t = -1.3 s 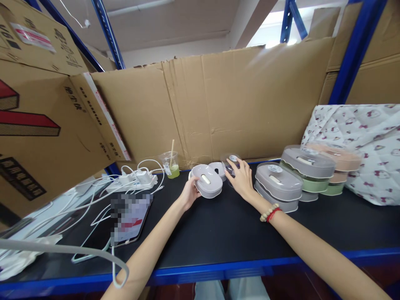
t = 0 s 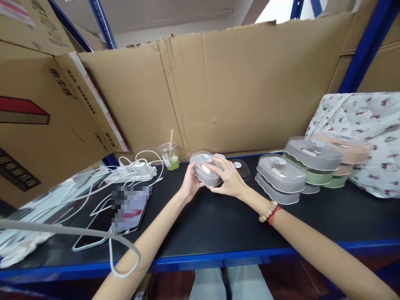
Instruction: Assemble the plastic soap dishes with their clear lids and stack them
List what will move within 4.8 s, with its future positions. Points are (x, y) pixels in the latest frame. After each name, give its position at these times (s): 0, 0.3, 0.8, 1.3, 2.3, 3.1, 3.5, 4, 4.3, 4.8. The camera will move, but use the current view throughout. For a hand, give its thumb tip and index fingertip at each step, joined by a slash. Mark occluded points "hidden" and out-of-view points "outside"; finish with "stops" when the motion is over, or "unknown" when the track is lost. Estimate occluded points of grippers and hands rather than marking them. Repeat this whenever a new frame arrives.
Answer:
grey slotted soap dish tray: (207, 171) (206, 162) (278, 161) (292, 162) (287, 161) (276, 150) (267, 143) stops
clear soap dish lid: (208, 165) (207, 156) (279, 153) (292, 155) (287, 152) (275, 144) (266, 138) stops
cream soap dish base: hidden hidden (200, 169) (200, 169) (200, 169) (200, 169) (200, 169) (201, 169) (196, 174) (206, 180)
grey slotted soap dish tray: (220, 163) (220, 163) (220, 163) (220, 163) (220, 163) (220, 163) (220, 163) (220, 163) (217, 166) (210, 168)
stack of grey soap dishes: (280, 178) (280, 178) (280, 178) (280, 178) (291, 184) (278, 171) (270, 163) (264, 162) stops
stack of grey and green soap dishes: (312, 163) (312, 163) (312, 163) (312, 163) (317, 163) (301, 154) (290, 149) stops
stack of pink and green soap dishes: (347, 160) (347, 160) (347, 160) (347, 160) (339, 164) (321, 155) (315, 152) stops
left hand: (193, 163)/(206, 162) (188, 156)/(202, 158) (197, 162)/(202, 165) (236, 191)/(236, 177) (284, 204)/(298, 160) (271, 187)/(282, 148) (265, 176)/(272, 141) (196, 171)/(191, 164) (186, 175)/(187, 175) (201, 166)/(210, 168)
right hand: (209, 184)/(204, 165) (214, 172)/(207, 160) (289, 172)/(270, 165) (313, 173)/(314, 150) (329, 176)/(332, 141) (318, 168)/(315, 138) (307, 159)/(304, 131) (237, 176)/(228, 165) (220, 178)/(215, 169) (216, 180)/(208, 175)

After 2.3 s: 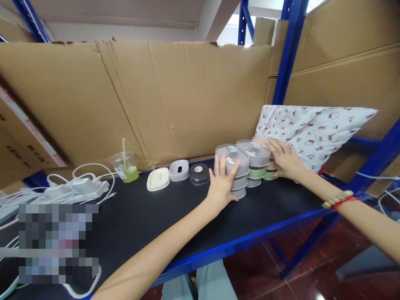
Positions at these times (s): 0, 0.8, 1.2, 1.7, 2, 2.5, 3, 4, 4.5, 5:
grey slotted soap dish tray: (232, 163) (226, 153) (220, 147) stops
clear soap dish lid: (232, 155) (226, 148) (220, 142) stops
cream soap dish base: (158, 178) (158, 178) (158, 178) (159, 178) (153, 185) (162, 190) (173, 179) (169, 184) hidden hidden
grey slotted soap dish tray: (179, 170) (179, 170) (179, 170) (179, 170) (176, 173) (167, 176) (174, 177) (172, 183) stops
clear soap dish lid: (199, 173) (199, 173) (199, 173) (199, 173) (199, 173) (199, 173) (199, 173) (192, 174) (173, 180) (171, 181)
stack of grey soap dishes: (236, 182) (230, 172) (223, 165) (219, 165) stops
stack of grey and green soap dishes: (254, 163) (246, 155) (239, 151) stops
stack of pink and green soap dishes: (271, 161) (262, 155) (258, 152) stops
left hand: (234, 201)/(239, 161) (226, 187)/(231, 151) (221, 177)/(224, 145) (152, 181)/(148, 174) (141, 187)/(142, 187) (157, 176)/(166, 177) (163, 179)/(168, 177) (163, 181)/(165, 179) (161, 177)/(172, 174) unknown
right hand: (267, 171)/(263, 143) (261, 166)/(256, 141) (254, 158)/(249, 135) (193, 181)/(185, 171) (178, 185)/(175, 176) (172, 188)/(165, 184) (170, 174)/(176, 171) (185, 184)/(187, 172) (171, 182)/(171, 173) (169, 185)/(170, 173)

